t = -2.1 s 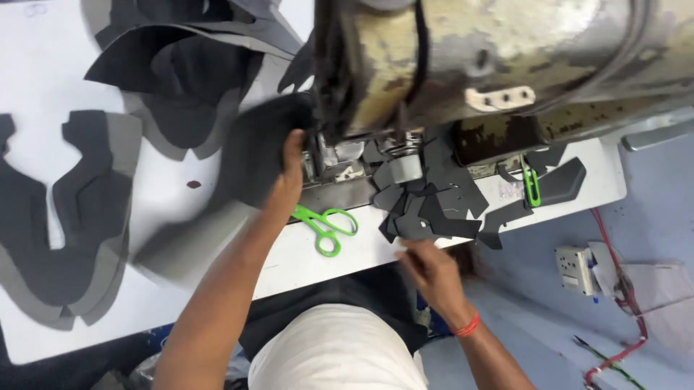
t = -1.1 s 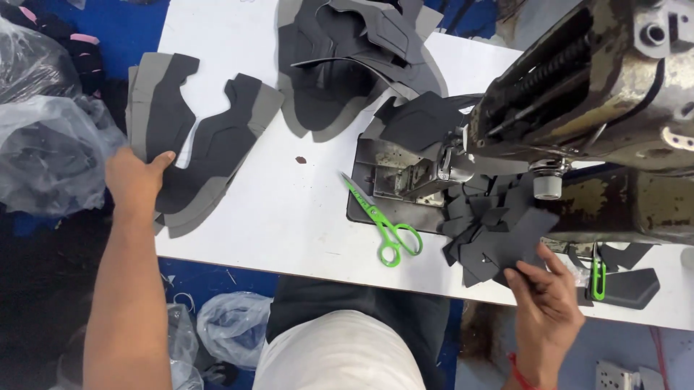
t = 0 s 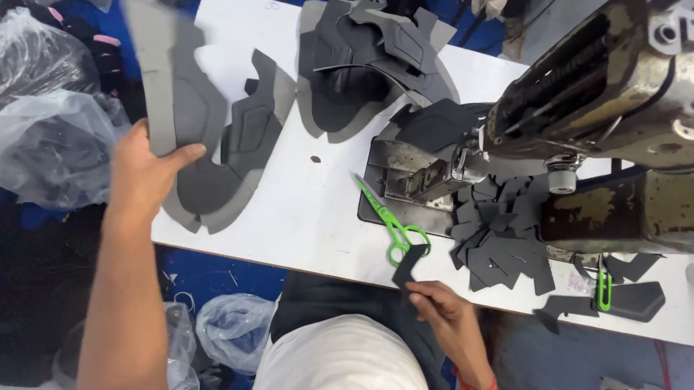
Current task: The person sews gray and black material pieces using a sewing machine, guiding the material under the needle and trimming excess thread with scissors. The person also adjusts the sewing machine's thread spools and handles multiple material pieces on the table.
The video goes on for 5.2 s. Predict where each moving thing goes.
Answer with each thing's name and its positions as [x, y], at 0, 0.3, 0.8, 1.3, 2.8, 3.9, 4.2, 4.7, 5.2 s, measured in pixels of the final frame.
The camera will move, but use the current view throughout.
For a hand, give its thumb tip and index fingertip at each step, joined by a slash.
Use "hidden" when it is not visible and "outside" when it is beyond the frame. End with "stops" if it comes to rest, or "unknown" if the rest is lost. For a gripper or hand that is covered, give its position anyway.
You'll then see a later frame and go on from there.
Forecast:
gray and black shoe upper: [195, 135] [343, 215] [441, 255] [433, 247] [428, 247] [439, 252] stops
small black angled strip: [410, 263] [461, 267] [572, 276] [410, 246] [396, 243] [382, 234] stops
left hand: [205, 151]/[184, 126] [283, 240]/[287, 211] [408, 265]/[413, 237] [387, 249]/[391, 260] [403, 268]/[398, 250] [411, 276]/[409, 265] [413, 276]/[410, 264] [415, 276]/[410, 267] [413, 280]/[411, 271]
right hand: [418, 298]/[412, 286] [394, 309]/[384, 293] [561, 302]/[573, 292] [410, 287]/[415, 268] [421, 291]/[427, 261] [463, 293]/[458, 278] stops

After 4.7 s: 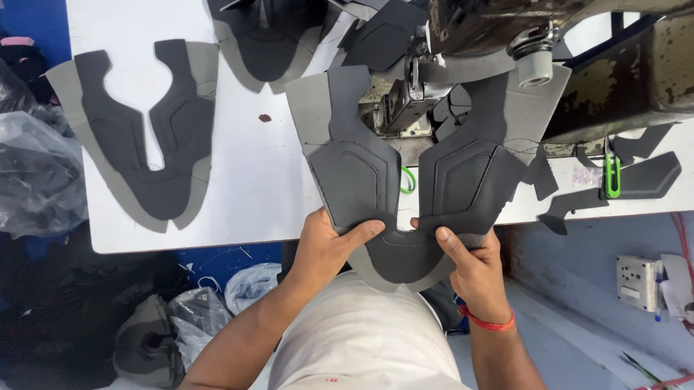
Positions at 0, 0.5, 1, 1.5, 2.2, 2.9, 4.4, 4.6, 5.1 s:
gray and black shoe upper: [412, 186] [411, 189] [409, 188] [391, 186] [395, 193] [431, 196] [419, 197] [413, 199] [413, 192]
small black angled strip: [334, 186] [335, 190] [334, 189] [344, 194] [352, 208] [395, 211] [389, 210] stops
left hand: [380, 225]/[375, 215] [380, 230]/[378, 219] [380, 229]/[377, 217] [382, 234]/[383, 220] [387, 249]/[389, 238] [413, 259]/[409, 237] [393, 183]/[379, 192] [389, 183]/[383, 186] [388, 175]/[377, 184]
right hand: [442, 230]/[433, 217] [443, 232]/[435, 217] [441, 228]/[435, 214] [440, 220]/[438, 198] [405, 246]/[410, 217] [434, 261]/[441, 247] [426, 256]/[450, 208] stops

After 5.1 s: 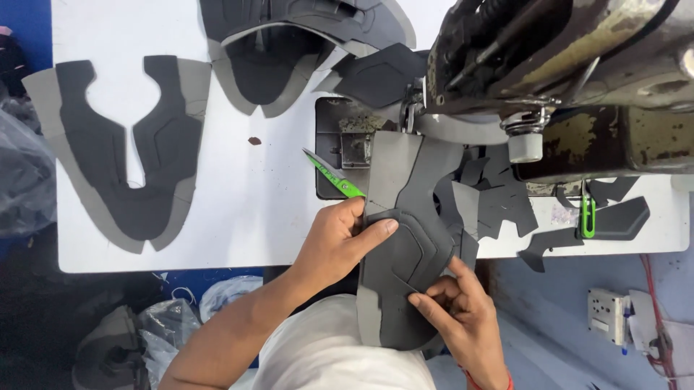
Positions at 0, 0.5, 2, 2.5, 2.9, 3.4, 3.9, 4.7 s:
gray and black shoe upper: [412, 238] [415, 227] [422, 170] [424, 155] [427, 149] [422, 150] [422, 145] [428, 131]
small black angled strip: [384, 251] [386, 238] [399, 174] [403, 158] [408, 151] [405, 154] [406, 149] [414, 137]
left hand: [391, 226]/[379, 233] [393, 210]/[388, 214] [410, 159]/[390, 137] [411, 138]/[375, 135] [406, 155]/[379, 120] [400, 170]/[376, 126] [391, 171]/[377, 127] [395, 146]/[384, 110]
right hand: [419, 300]/[443, 254] [418, 289]/[442, 243] [434, 214]/[462, 156] [434, 193]/[465, 133] [433, 191]/[437, 194] [434, 186]/[457, 139] [434, 185]/[462, 131] [436, 164]/[441, 168]

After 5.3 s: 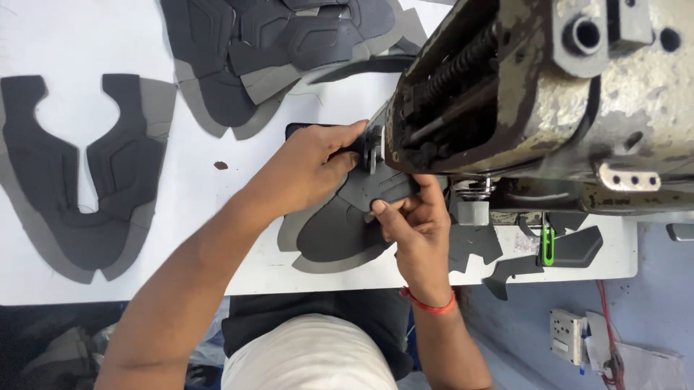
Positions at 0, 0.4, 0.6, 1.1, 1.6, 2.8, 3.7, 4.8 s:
gray and black shoe upper: [363, 195] [361, 191] [351, 200] [349, 200] [350, 195] [356, 178] [386, 169] [370, 160]
left hand: [354, 159]/[368, 123] [367, 195]/[362, 140] [359, 200]/[362, 139] [355, 202]/[367, 139] [356, 194]/[374, 140] [359, 161]/[378, 110] [371, 169]/[364, 134] [362, 172]/[341, 140]
right hand: [377, 206]/[397, 168] [380, 204]/[401, 167] [383, 201]/[396, 167] [396, 190]/[393, 168] [396, 189]/[394, 161] [365, 244]/[351, 249] [471, 213]/[483, 194] [427, 192]/[439, 200]

